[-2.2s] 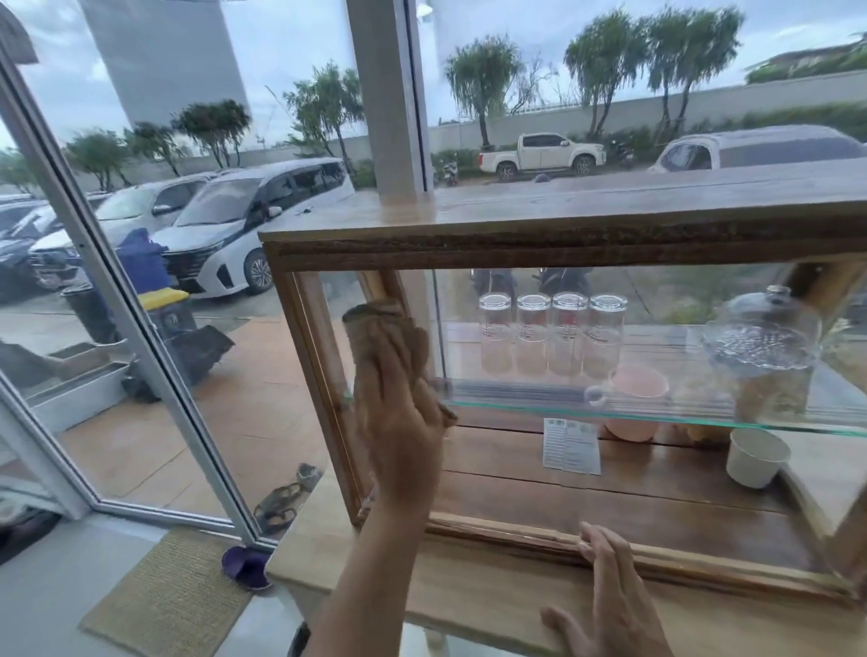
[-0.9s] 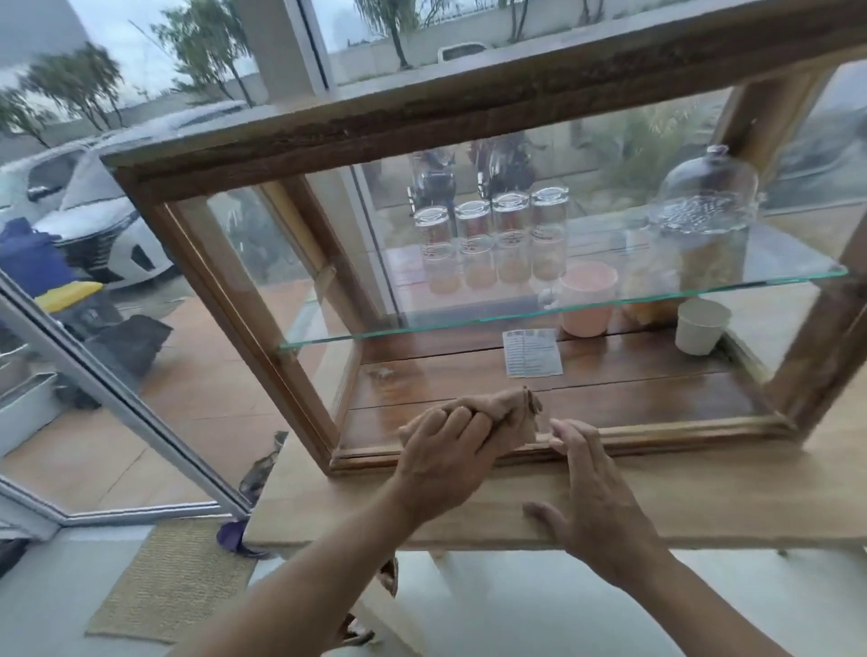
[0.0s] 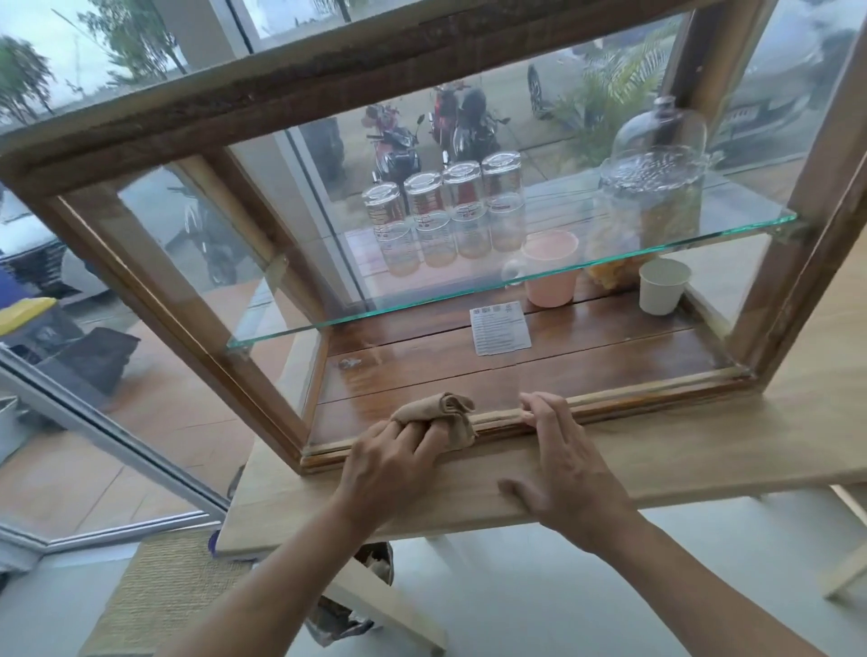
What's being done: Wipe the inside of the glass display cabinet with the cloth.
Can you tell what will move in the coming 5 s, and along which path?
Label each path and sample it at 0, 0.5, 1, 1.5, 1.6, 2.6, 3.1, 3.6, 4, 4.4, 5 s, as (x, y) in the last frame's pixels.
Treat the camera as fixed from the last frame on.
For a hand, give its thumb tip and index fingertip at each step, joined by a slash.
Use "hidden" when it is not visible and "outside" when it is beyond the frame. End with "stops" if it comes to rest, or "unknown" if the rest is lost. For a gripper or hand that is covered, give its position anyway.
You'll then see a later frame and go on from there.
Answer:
brown cloth: (433, 417) (448, 404) (376, 326) (363, 357) (350, 399) (341, 439) (343, 419) (378, 423) (358, 418) (327, 414) (356, 404)
left hand: (430, 422)/(440, 423) (463, 411)/(460, 407) (407, 349)/(387, 320) (406, 351)/(367, 335) (372, 381)/(323, 384) (353, 435)/(328, 430) (362, 421)/(329, 414) (387, 410)/(366, 405) (380, 407)/(344, 401) (354, 414)/(314, 404) (390, 400)/(345, 396)
right hand: (499, 484)/(517, 394) (498, 481)/(518, 395) (498, 484)/(515, 397) (501, 496)/(510, 403) (503, 495)/(513, 402) (509, 500)/(513, 405) (501, 492)/(510, 403) stops

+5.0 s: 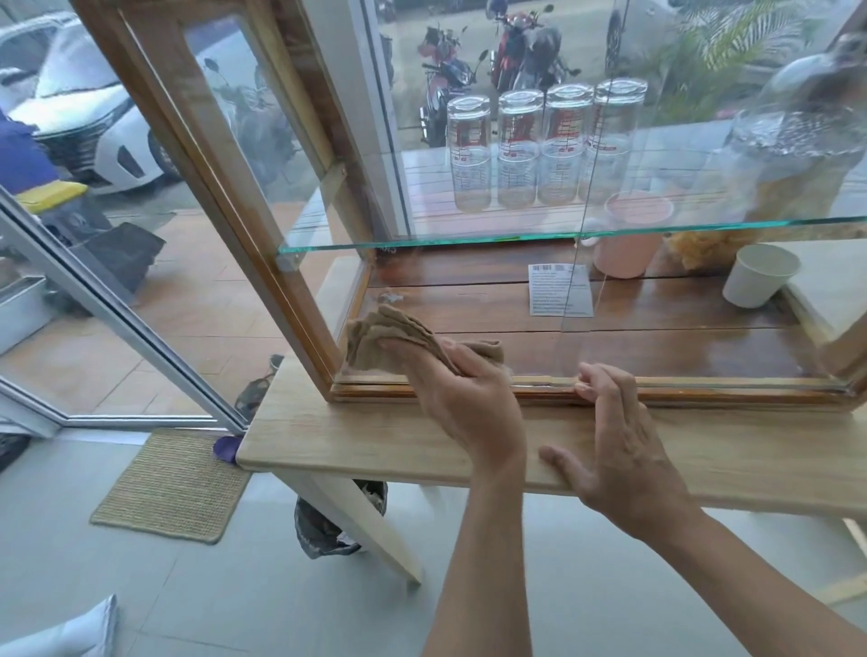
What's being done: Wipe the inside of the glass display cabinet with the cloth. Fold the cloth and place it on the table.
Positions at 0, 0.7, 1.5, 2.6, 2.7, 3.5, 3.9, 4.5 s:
brown cloth: (404, 340) (405, 327) (349, 290) (372, 180) (344, 237) (487, 307) (651, 375) outside
left hand: (441, 343)/(392, 329) (440, 333)/(391, 312) (381, 316)/(337, 295) (403, 220)/(364, 180) (393, 272)/(353, 232) (489, 312)/(465, 256) (641, 362)/(657, 321) outside
right hand: (542, 454)/(576, 366) (541, 452)/(576, 365) (539, 452)/(574, 365) (539, 454)/(572, 367) (538, 454)/(572, 366) (573, 435)/(598, 364) (670, 472)/(673, 356) outside

